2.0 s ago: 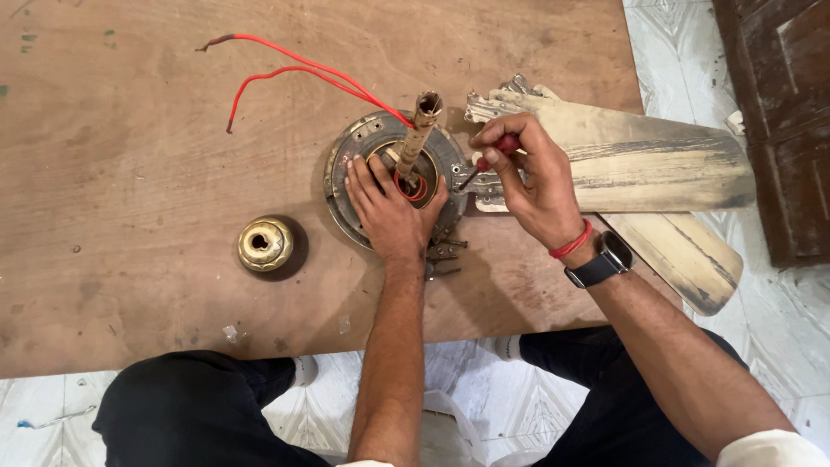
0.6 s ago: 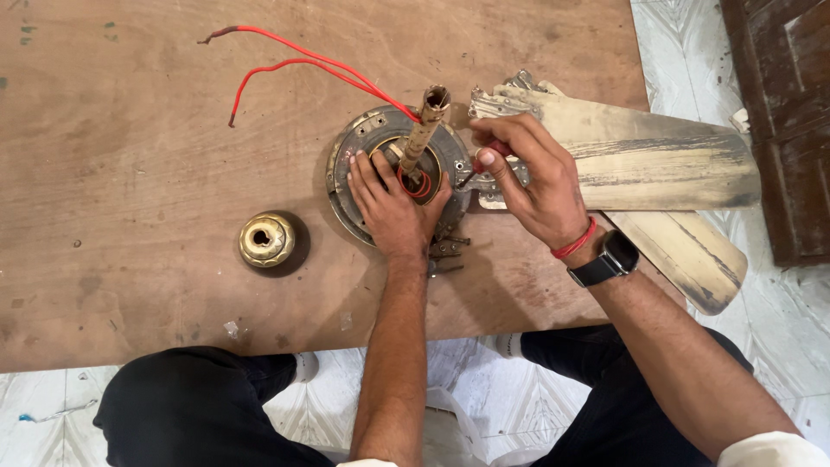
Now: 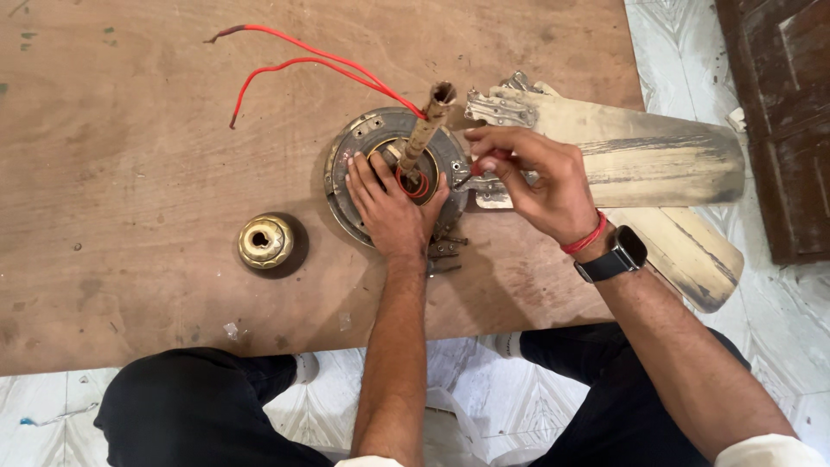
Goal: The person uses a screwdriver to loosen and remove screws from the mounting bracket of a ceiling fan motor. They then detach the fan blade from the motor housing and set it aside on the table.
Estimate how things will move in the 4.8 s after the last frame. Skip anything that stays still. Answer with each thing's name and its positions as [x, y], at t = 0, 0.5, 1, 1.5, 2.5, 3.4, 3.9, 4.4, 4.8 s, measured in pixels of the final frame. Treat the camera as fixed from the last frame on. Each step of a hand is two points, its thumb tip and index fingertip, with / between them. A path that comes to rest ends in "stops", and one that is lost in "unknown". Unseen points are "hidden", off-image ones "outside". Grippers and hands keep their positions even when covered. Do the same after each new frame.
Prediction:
right hand: [484, 158]/[473, 148] [466, 179]/[462, 138] [490, 164]/[482, 135] [492, 156]/[491, 127] [490, 161]/[492, 136] [502, 149]/[500, 123] [501, 153]/[497, 124] [502, 151]/[499, 126] [493, 150]/[493, 130]

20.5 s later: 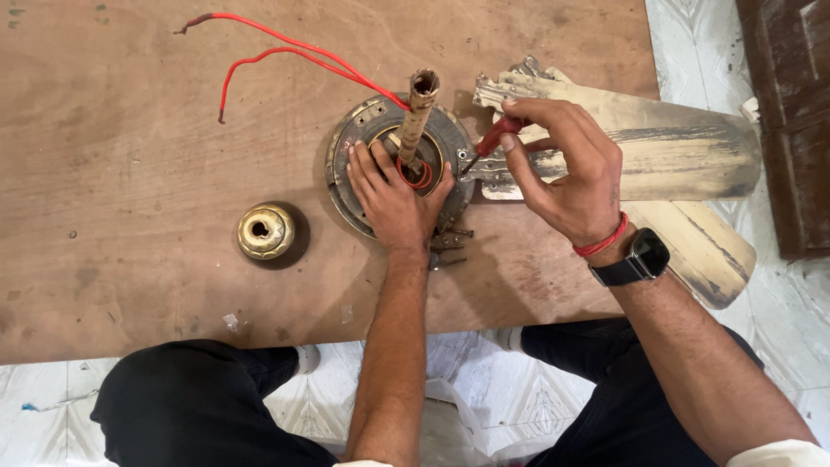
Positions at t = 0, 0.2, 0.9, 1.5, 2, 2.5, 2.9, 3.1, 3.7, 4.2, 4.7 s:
red-handled screwdriver: [484, 148] [484, 148] [487, 152] [499, 145] [503, 171] [491, 179] [489, 179] [490, 177] [521, 215] [532, 223] [531, 224]
small dark screw: [463, 174] [463, 174] [464, 175] [465, 175] [465, 175] [466, 175] [466, 175] [467, 175] [479, 222] [464, 238] [462, 238]
right hand: [505, 133]/[508, 106] [498, 137]/[504, 109] [506, 138]/[507, 108] [512, 125]/[516, 99] [488, 178]/[481, 157] [474, 187]/[471, 170] [471, 182]/[472, 172] [470, 178]/[470, 168] [486, 226]/[482, 219] [481, 237]/[467, 235] [480, 237]/[467, 238]

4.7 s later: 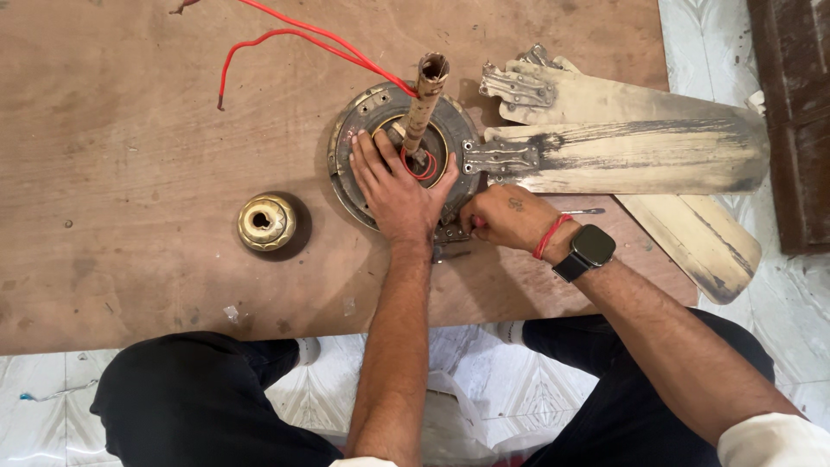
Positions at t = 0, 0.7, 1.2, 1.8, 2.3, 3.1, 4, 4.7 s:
red-handled screwdriver: [534, 217] [508, 176] [515, 166] [591, 100] [542, 239] stops
cream fan blade with dark streaks: [624, 158] [623, 157] [628, 159] [662, 126] [726, 190] stops
fan motor with rod and red wires: [403, 156] [403, 156] [403, 156] [403, 156] [403, 156] [403, 156] [453, 118] [447, 99]
left hand: [454, 156]/[375, 129] [453, 155]/[375, 129] [454, 157]/[375, 130] [452, 155]/[374, 131] [464, 166]/[381, 140] [465, 247]/[406, 185] [493, 255]/[476, 226] [501, 250]/[486, 222]
right hand: [482, 231]/[469, 231] [485, 184]/[488, 158] [488, 177]/[485, 143] [536, 83]/[548, 70] [516, 160]/[551, 124] [542, 165]/[551, 130] outside outside

